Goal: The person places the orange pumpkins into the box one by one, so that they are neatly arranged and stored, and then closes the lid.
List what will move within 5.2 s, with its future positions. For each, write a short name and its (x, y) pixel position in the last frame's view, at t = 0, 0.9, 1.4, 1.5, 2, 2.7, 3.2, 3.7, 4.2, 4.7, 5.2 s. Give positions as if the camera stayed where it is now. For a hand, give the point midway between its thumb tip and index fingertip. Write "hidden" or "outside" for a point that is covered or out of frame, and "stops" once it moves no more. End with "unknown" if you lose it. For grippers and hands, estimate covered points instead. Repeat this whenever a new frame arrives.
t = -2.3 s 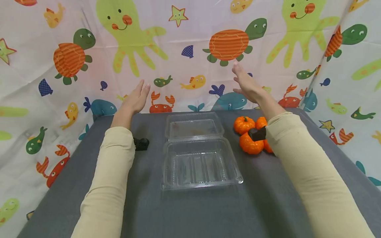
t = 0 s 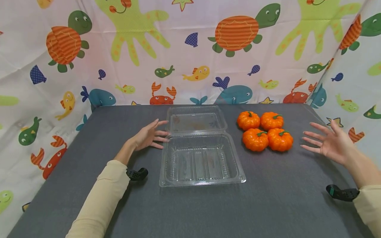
small orange pumpkin: (280, 140) (276, 139) (276, 139) (276, 139) (278, 137) (286, 131) (286, 125) (278, 122) (266, 116) (245, 114) (227, 116)
left hand: (165, 121) (176, 132) (175, 133) (175, 132) (175, 134) (176, 136) stops
right hand: (320, 121) (283, 131) (280, 133) (281, 133) (284, 132) (296, 128) (295, 124) (288, 119) (274, 113) (253, 109) (236, 111)

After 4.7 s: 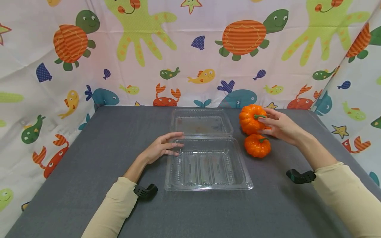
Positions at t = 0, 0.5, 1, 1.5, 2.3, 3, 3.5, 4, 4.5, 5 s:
small orange pumpkin: (253, 119) (236, 121) (219, 123) (204, 128) (189, 142) (187, 149) stops
right hand: (258, 113) (241, 115) (224, 119) (208, 124) (192, 136) (189, 144) (189, 146) (191, 147) (193, 145) (195, 144)

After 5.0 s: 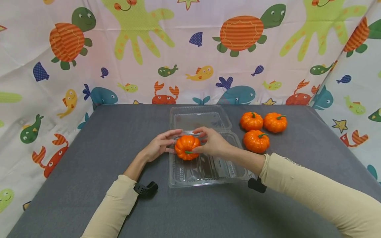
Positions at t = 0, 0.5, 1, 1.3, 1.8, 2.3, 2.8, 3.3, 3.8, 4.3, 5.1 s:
right hand: (194, 141) (197, 135) (218, 113) (233, 108) (254, 105) (271, 106) (286, 113) (284, 126) (269, 134) (261, 134) (256, 137)

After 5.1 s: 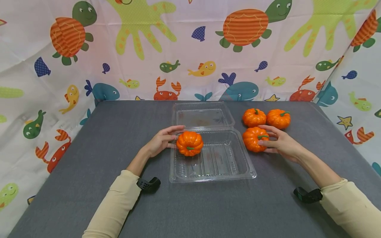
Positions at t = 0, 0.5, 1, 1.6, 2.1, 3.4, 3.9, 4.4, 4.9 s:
small orange pumpkin: (255, 139) (256, 140) (259, 135) (260, 131) (259, 127) (238, 130) (221, 135) (209, 144) (197, 155)
right hand: (259, 134) (260, 134) (263, 130) (266, 126) (264, 123) (243, 125) (227, 131) (214, 139) (202, 150)

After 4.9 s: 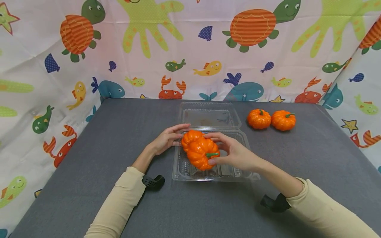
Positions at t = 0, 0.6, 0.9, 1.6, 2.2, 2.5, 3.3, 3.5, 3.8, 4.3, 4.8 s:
small orange pumpkin: (203, 154) (197, 160) (196, 160) (194, 162) stops
right hand: (208, 149) (202, 154) (200, 156) (198, 160) (197, 161) (198, 160) (200, 159) (200, 158) (200, 158) (198, 162) (197, 160)

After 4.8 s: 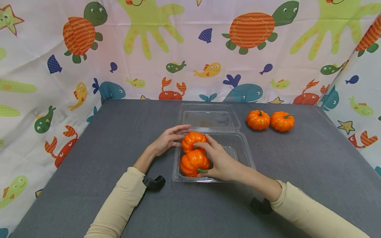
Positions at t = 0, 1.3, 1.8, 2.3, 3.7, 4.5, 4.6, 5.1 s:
right hand: (198, 160) (231, 128) (249, 116) (268, 112) (306, 117) (292, 116) stops

